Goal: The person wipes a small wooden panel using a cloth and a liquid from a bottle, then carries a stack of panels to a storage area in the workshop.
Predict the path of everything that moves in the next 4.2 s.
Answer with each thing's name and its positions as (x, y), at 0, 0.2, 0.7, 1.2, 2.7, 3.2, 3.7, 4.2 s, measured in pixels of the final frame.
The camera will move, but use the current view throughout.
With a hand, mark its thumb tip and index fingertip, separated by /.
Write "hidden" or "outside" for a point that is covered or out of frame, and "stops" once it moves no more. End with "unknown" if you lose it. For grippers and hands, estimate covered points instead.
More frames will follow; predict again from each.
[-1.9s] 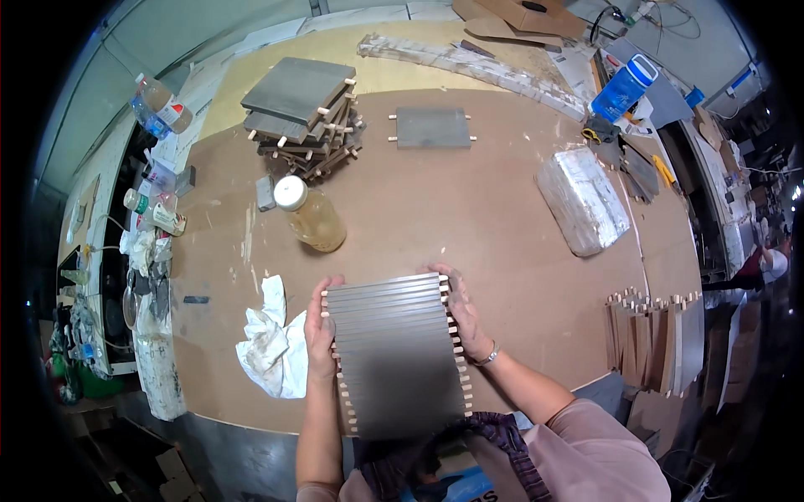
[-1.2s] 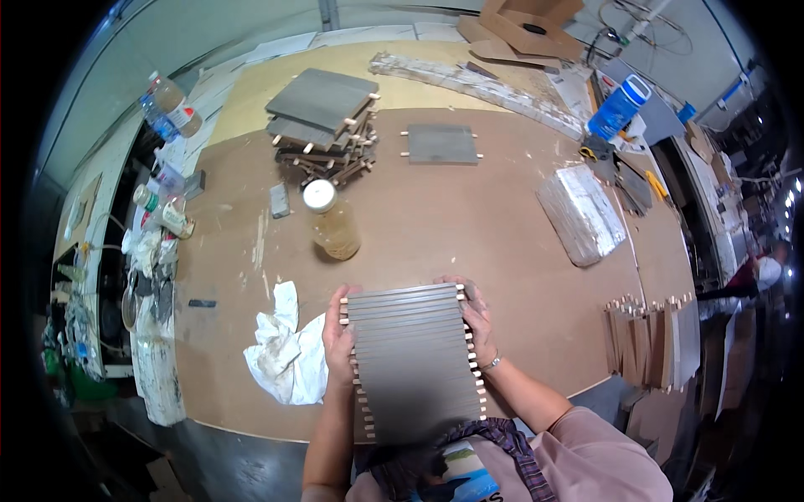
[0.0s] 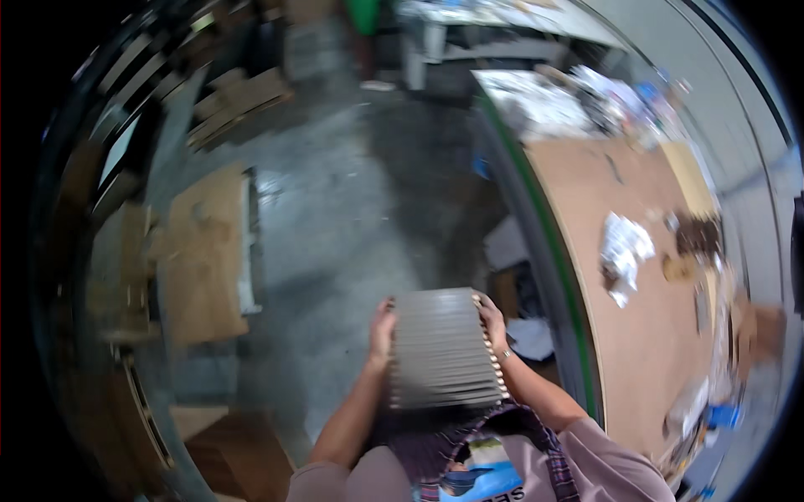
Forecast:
stack of grey doweled panels: (442, 349) (383, 355) (261, 356) (205, 361) (107, 350) (96, 335) (95, 302) (97, 273)
left hand: (393, 312)/(396, 297) (349, 329)/(356, 322) (252, 362)/(259, 358) (205, 386)/(212, 372) (110, 355)/(113, 348) (102, 340)/(105, 337) (100, 310)/(102, 304) (108, 288)/(112, 284)
right hand: (475, 303)/(467, 293) (410, 317)/(404, 308) (274, 312)/(277, 320) (224, 334)/(229, 337) (123, 331)/(125, 337) (109, 316)/(110, 322) (109, 291)/(114, 295) (108, 264)/(110, 268)

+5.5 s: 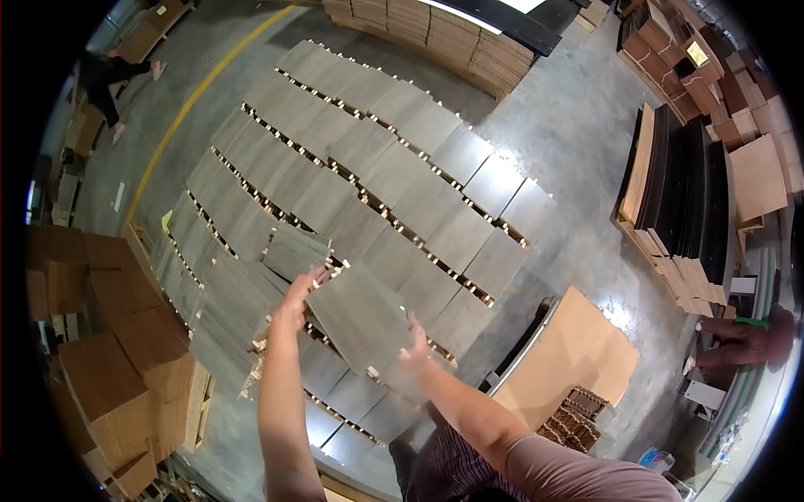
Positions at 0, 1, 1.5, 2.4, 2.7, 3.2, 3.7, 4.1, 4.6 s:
stack of grey doweled panels: (361, 320) (344, 310) (341, 301) (344, 274) (344, 274) (344, 274) hidden hidden hidden
left hand: (313, 267)/(329, 274) (320, 321)/(332, 303) (315, 321)/(332, 310) (335, 483)/(335, 482) (278, 478)/(275, 473) (356, 459)/(349, 458) outside outside outside
right hand: (407, 313)/(389, 317) (354, 284)/(349, 288) (363, 270)/(359, 279) (495, 451)/(500, 449) outside outside outside outside outside

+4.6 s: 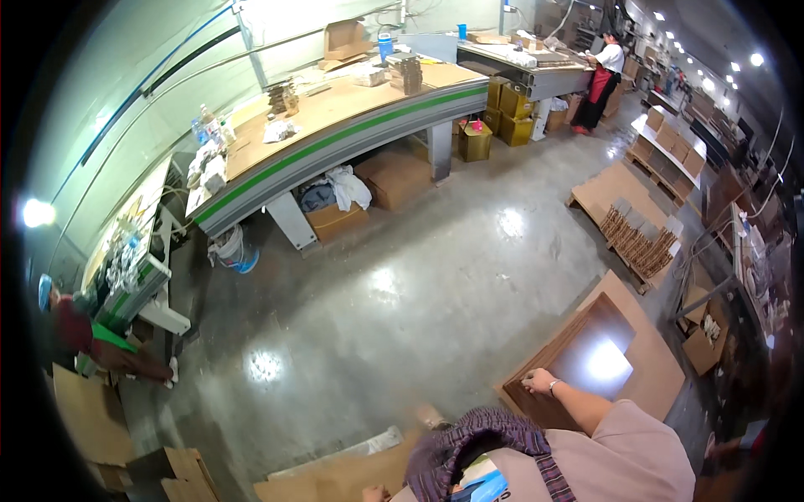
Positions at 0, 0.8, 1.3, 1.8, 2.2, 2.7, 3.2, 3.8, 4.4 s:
stack of grey doweled panels: (404, 73) (404, 73) (404, 73) (404, 73) (398, 77) (401, 69) (371, 77) (320, 84) (316, 88)
left hand: (382, 481)/(386, 484) (322, 286)/(324, 290) (308, 151)/(312, 153) (362, 92)/(367, 96) (393, 80)/(395, 89) (399, 79)/(403, 87) (357, 88)/(361, 95) (302, 100)/(304, 109) (306, 107)/(299, 115)
right hand: (521, 383)/(524, 386) (444, 242)/(450, 246) (388, 141)/(387, 149) (426, 104)/(422, 108) (426, 95)/(417, 97) (420, 83)/(413, 85) (392, 90)/(387, 90) (331, 92)/(328, 98) (329, 98)/(328, 99)

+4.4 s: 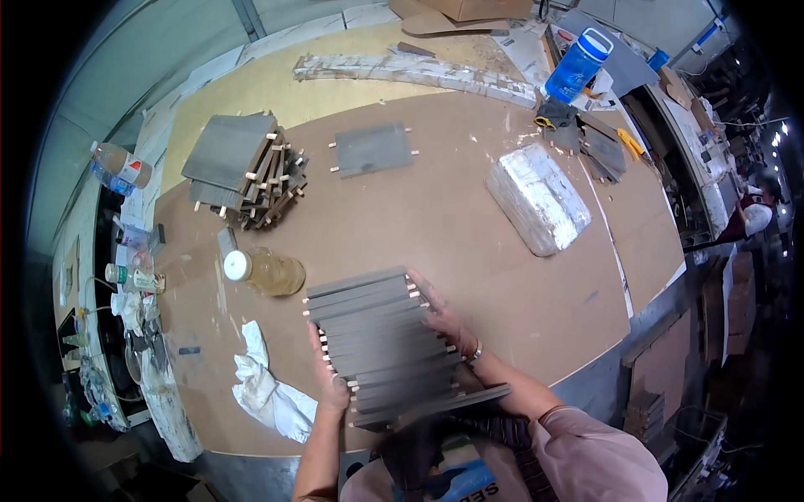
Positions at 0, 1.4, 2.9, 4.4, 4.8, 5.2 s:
stack of grey doweled panels: (383, 345) (395, 380) (383, 360) (379, 360) (378, 367) (378, 367)
left hand: (342, 371)/(314, 324) (324, 343)/(307, 306) (383, 408)/(349, 396) (335, 399)/(325, 362) (273, 404)/(256, 387) (259, 396)/(252, 394)
right hand: (418, 314)/(408, 269) (429, 330)/(418, 280) (403, 320)/(396, 275) (457, 364)/(438, 326) (463, 347)/(455, 301) (283, 395)/(269, 350)

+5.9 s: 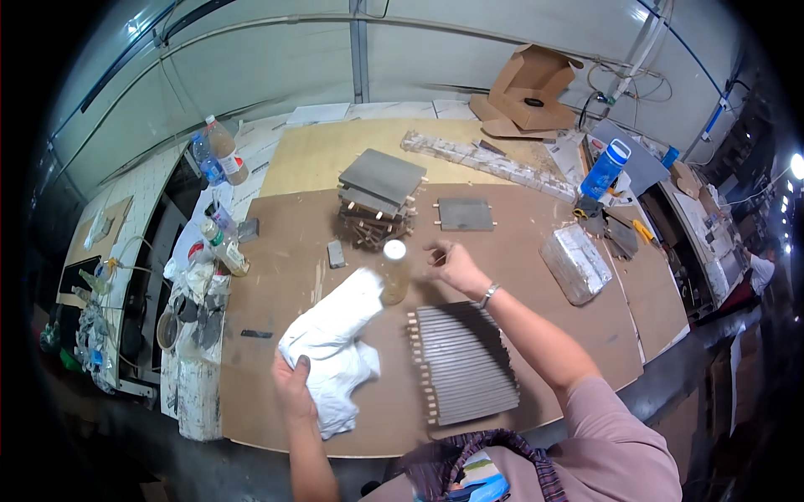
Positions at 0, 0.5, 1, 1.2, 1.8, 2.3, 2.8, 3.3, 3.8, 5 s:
white cloth: (329, 351) (352, 343) (372, 336) (373, 335) (377, 335) (355, 338) (357, 346) (454, 311) (414, 329) (455, 323)
white-capped bottle of yellowish liquid: (393, 272) (388, 263) (429, 267) (435, 261) (440, 264) (378, 277) (378, 262) stops
left hand: (308, 356)/(302, 331) (342, 322)/(345, 307) (358, 313)/(369, 306) (354, 313)/(367, 306) (359, 311)/(374, 306) (329, 315)/(351, 305) (333, 333)/(348, 325) (463, 342)/(480, 316) (405, 331)/(413, 309) (444, 366)/(463, 337)
right hand: (415, 276)/(417, 254) (396, 287)/(388, 250) (423, 279)/(416, 267) (427, 276)/(419, 261) (429, 278)/(423, 265) (390, 281)/(384, 258) (403, 272)/(396, 243) (482, 307)/(468, 305) (473, 304)/(464, 306) (479, 316)/(471, 303)

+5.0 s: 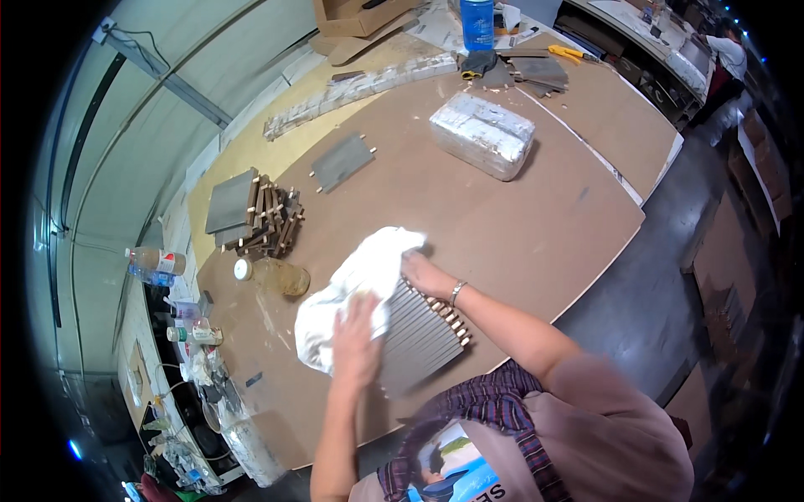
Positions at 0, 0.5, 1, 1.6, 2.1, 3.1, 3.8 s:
white cloth: (354, 295) (303, 348) (328, 354) (331, 331) (344, 282) (362, 316) (330, 333)
left hand: (376, 336)/(373, 301) (314, 360)/(315, 342) (311, 353)/(322, 337) (376, 330)/(361, 302) (376, 289)/(364, 259) (376, 373)/(375, 344) (324, 378)/(336, 366)
right hand: (391, 263)/(383, 250) (397, 260)/(389, 244) (404, 271)/(395, 252) (389, 265)/(375, 251) (396, 267)/(381, 250) (445, 363)/(427, 303) (444, 368)/(423, 291)

